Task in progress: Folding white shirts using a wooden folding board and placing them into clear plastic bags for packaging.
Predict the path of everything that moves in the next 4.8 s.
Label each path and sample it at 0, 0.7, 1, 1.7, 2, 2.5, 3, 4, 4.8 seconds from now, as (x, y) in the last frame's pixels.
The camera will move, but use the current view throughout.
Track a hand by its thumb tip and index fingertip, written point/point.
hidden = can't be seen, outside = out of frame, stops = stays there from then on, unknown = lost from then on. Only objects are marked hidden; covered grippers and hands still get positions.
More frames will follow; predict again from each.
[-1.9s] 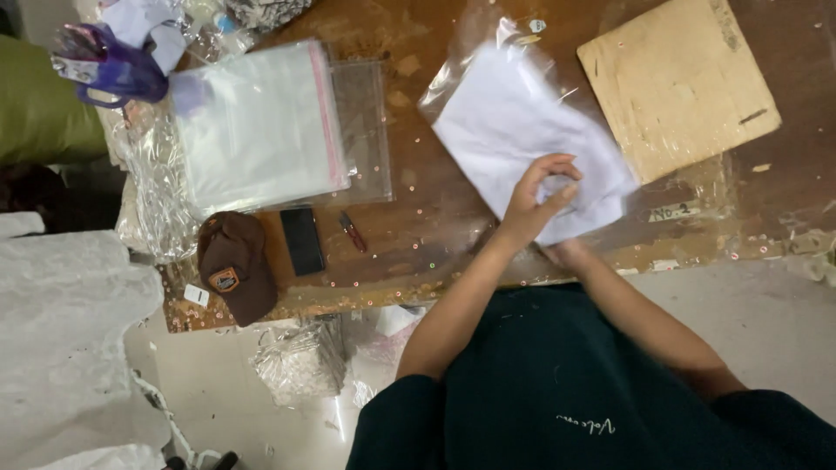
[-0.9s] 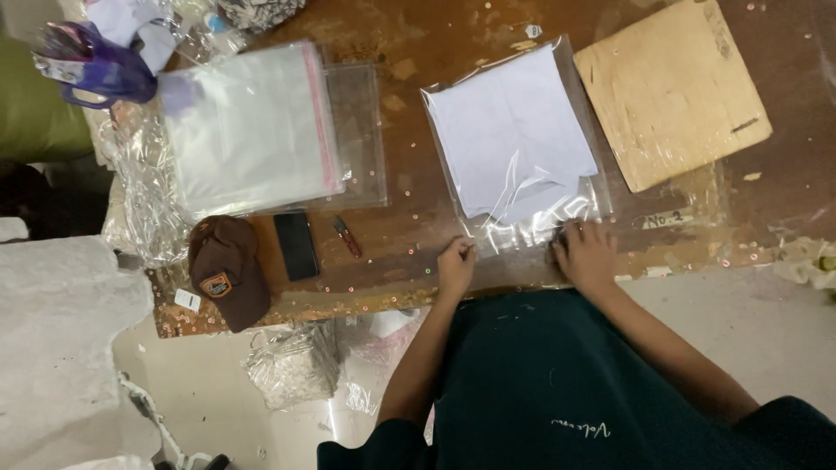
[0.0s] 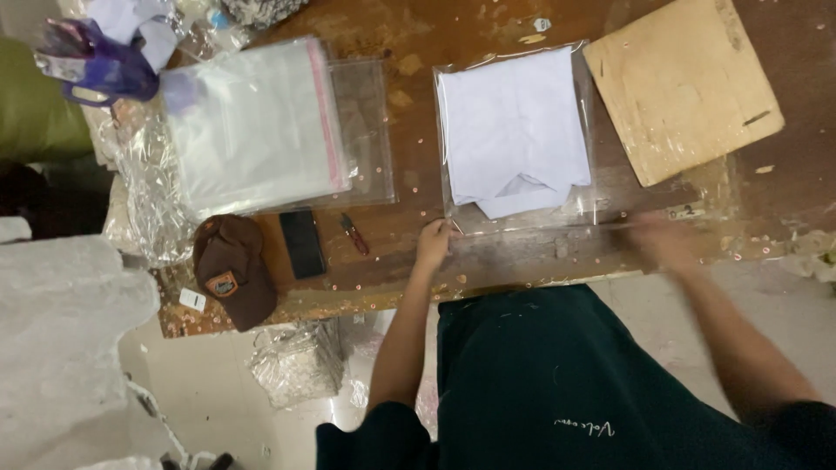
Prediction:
white shirt: (515, 131) (524, 135) (523, 147) (523, 147) (516, 153) outside hidden hidden hidden
clear plastic bag: (516, 137) (525, 143) (525, 145) (524, 144) (518, 150) outside hidden hidden hidden
clear plastic bag: (361, 133) (361, 133) (361, 133) (361, 133) (361, 133) (361, 133) (291, 116) hidden hidden
left hand: (449, 220)/(457, 229) (466, 246)/(468, 244) (464, 222)/(461, 220) (491, 245)/(492, 215) (518, 250)/(527, 243) (434, 174)/(429, 148) (368, 114)/(361, 92) (571, 292)/(587, 270) outside
right hand: (635, 230)/(632, 231) (596, 234)/(592, 231) (602, 206)/(606, 208) (571, 240)/(583, 199) (572, 165)/(591, 145) outside (592, 85)/(596, 82) (589, 293)/(600, 273) outside

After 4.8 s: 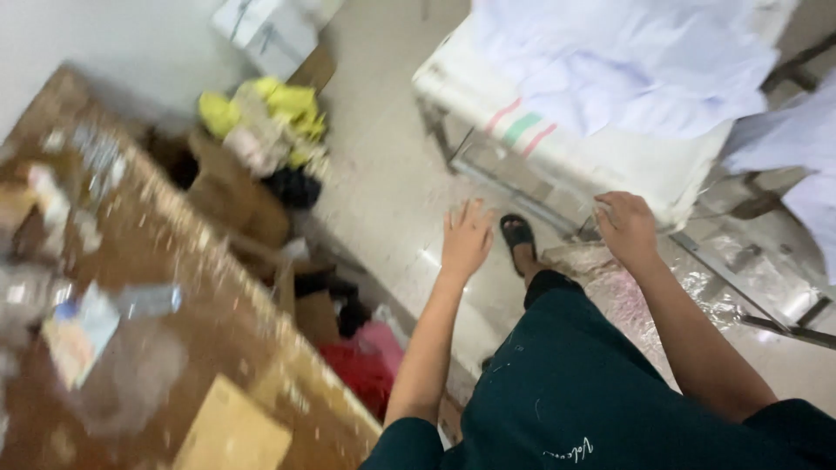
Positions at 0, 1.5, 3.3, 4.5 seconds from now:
white shirt: (620, 59) outside outside outside
left hand: (490, 229)/(494, 214) (317, 94)/(314, 90) outside outside
right hand: (598, 208)/(596, 197) (503, 62)/(500, 54) unknown

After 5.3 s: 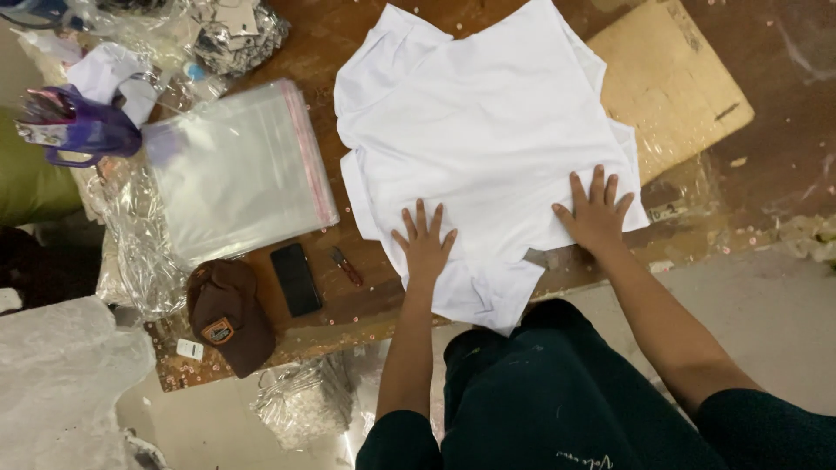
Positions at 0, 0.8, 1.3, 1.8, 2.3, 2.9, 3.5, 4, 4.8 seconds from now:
wooden folding board: (669, 85) (669, 85) (667, 85) outside (446, 199) (428, 177) (427, 173) (429, 168) (414, 168)
white shirt: (486, 157) (508, 143) (509, 151) (509, 151) (509, 151) (509, 151) (519, 157) (520, 157) (513, 160)
left hand: (453, 229)/(437, 206) (465, 270)/(450, 250) (453, 244)/(433, 224) (449, 245)/(431, 224) (382, 254)/(368, 239) (372, 232)/(363, 231) (382, 243)/(376, 248) (383, 240)/(376, 249) (462, 313)/(450, 320)
right hand: (555, 203)/(575, 176) (618, 181)/(631, 157) (685, 107)/(761, 83) (700, 17)/outside (438, 150)/(447, 139) (587, 259)/(593, 235) (623, 239)/(655, 229) (626, 240)/(656, 231) (628, 239)/(664, 230)

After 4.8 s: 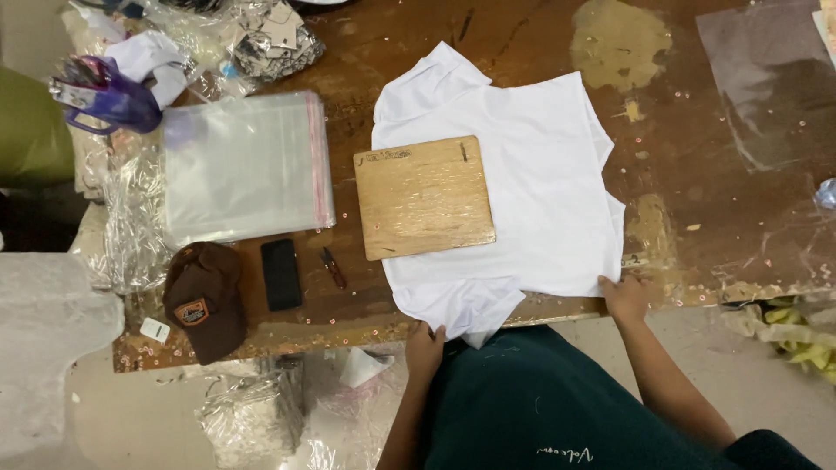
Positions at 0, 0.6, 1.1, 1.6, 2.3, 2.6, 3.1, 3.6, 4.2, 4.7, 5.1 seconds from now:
wooden folding board: (425, 197) (425, 197) (425, 197) (425, 197) (425, 197) (425, 197) (425, 197) (425, 197) (425, 197) (425, 197) (397, 187)
white shirt: (507, 193) (503, 154) (505, 155) (487, 122) (496, 170) (497, 180) (491, 189) (492, 197) (469, 181) (409, 199) (432, 220)
left hand: (442, 326)/(430, 333) (403, 200)/(401, 193) (450, 239)/(446, 222) (410, 72)/(388, 62) (414, 201)/(421, 201) (441, 203)/(435, 184) (446, 220)/(443, 202) (570, 265)/(573, 236) (518, 229)/(519, 207) (390, 250)/(391, 251) (381, 238)/(369, 246)
right hand: (600, 278)/(632, 275) (618, 202)/(631, 192) (588, 219)/(606, 203) (558, 84)/(555, 64) (591, 164)/(590, 158) (555, 171)/(561, 151) (546, 194)/(557, 177) (595, 143)/(598, 143) (512, 111)/(507, 108) (397, 151)/(378, 134) (448, 177)/(458, 166)

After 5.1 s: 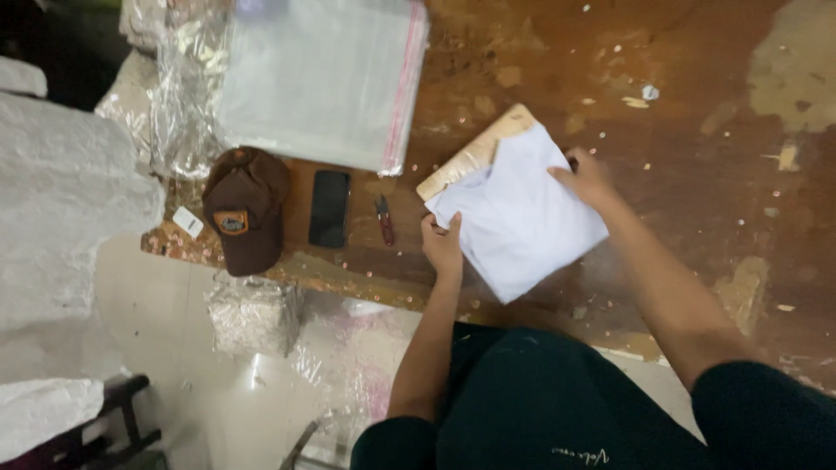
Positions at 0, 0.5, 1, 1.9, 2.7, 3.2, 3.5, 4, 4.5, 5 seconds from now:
wooden folding board: (477, 154) (583, 280) (555, 282) (570, 276) (721, 275) (728, 274) stops
white shirt: (520, 218) (569, 207) (561, 209) (589, 199) (590, 220) (590, 220) (583, 223) (579, 222) (546, 233) (568, 215)
left hand: (457, 217)/(439, 219) (490, 268)/(503, 257) (504, 244)/(494, 234) (559, 192)/(561, 166) (573, 278)/(593, 261) (583, 286)/(602, 260) (583, 285)/(601, 257) (592, 284)/(600, 260) (529, 273)/(496, 259) (568, 279)/(579, 257)
right hand: (551, 171)/(564, 161) (641, 221)/(633, 209) (615, 230)/(623, 229) (580, 279)/(577, 282) (733, 337)/(747, 335) (596, 214)/(598, 220) (618, 208)/(612, 208) (755, 148)/(811, 136) (588, 241)/(601, 240) (553, 237)/(558, 237)

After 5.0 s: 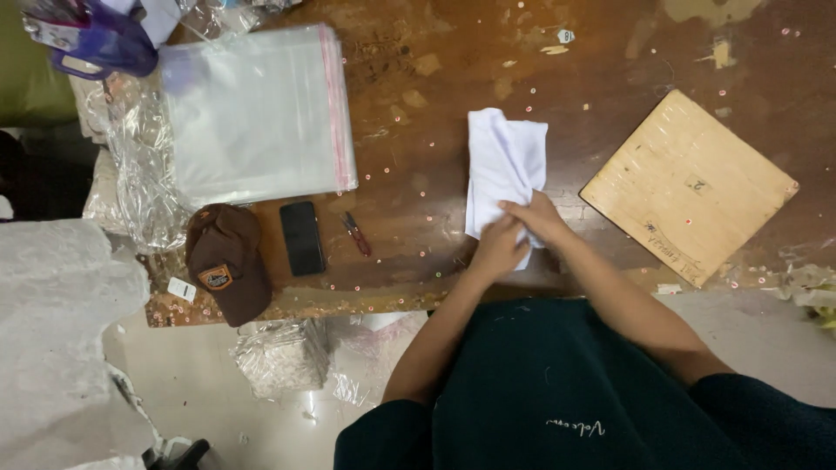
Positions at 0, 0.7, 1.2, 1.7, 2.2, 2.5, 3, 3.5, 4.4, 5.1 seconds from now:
white shirt: (506, 180) (501, 185) (575, 189) (604, 231) (539, 270) (568, 227) (543, 131) (543, 152) (538, 160) (524, 127)
clear plastic bag: hidden (255, 110) (434, 154) (466, 168) (480, 149) (507, 150) (560, 148) (538, 149) (539, 153) (523, 137)
clear plastic bag: hidden hidden (387, 112) (422, 135) stops
left hand: (527, 240)/(531, 216) (314, 152)/(313, 152) (472, 205)/(469, 200) (526, 247)/(528, 218) (518, 205)/(537, 203) (547, 230)/(565, 220) (614, 295)/(643, 279) (507, 212)/(465, 200) (536, 240)/(512, 209) (476, 239)/(474, 236)
right hand: (496, 205)/(506, 203) (500, 192)/(512, 193) (568, 214)/(578, 206) (606, 264)/(615, 258) (582, 289)/(558, 274) (580, 267)/(574, 248) (543, 194)/(553, 169) (515, 247)/(510, 217) (559, 260)/(558, 248) (553, 240)/(559, 218)

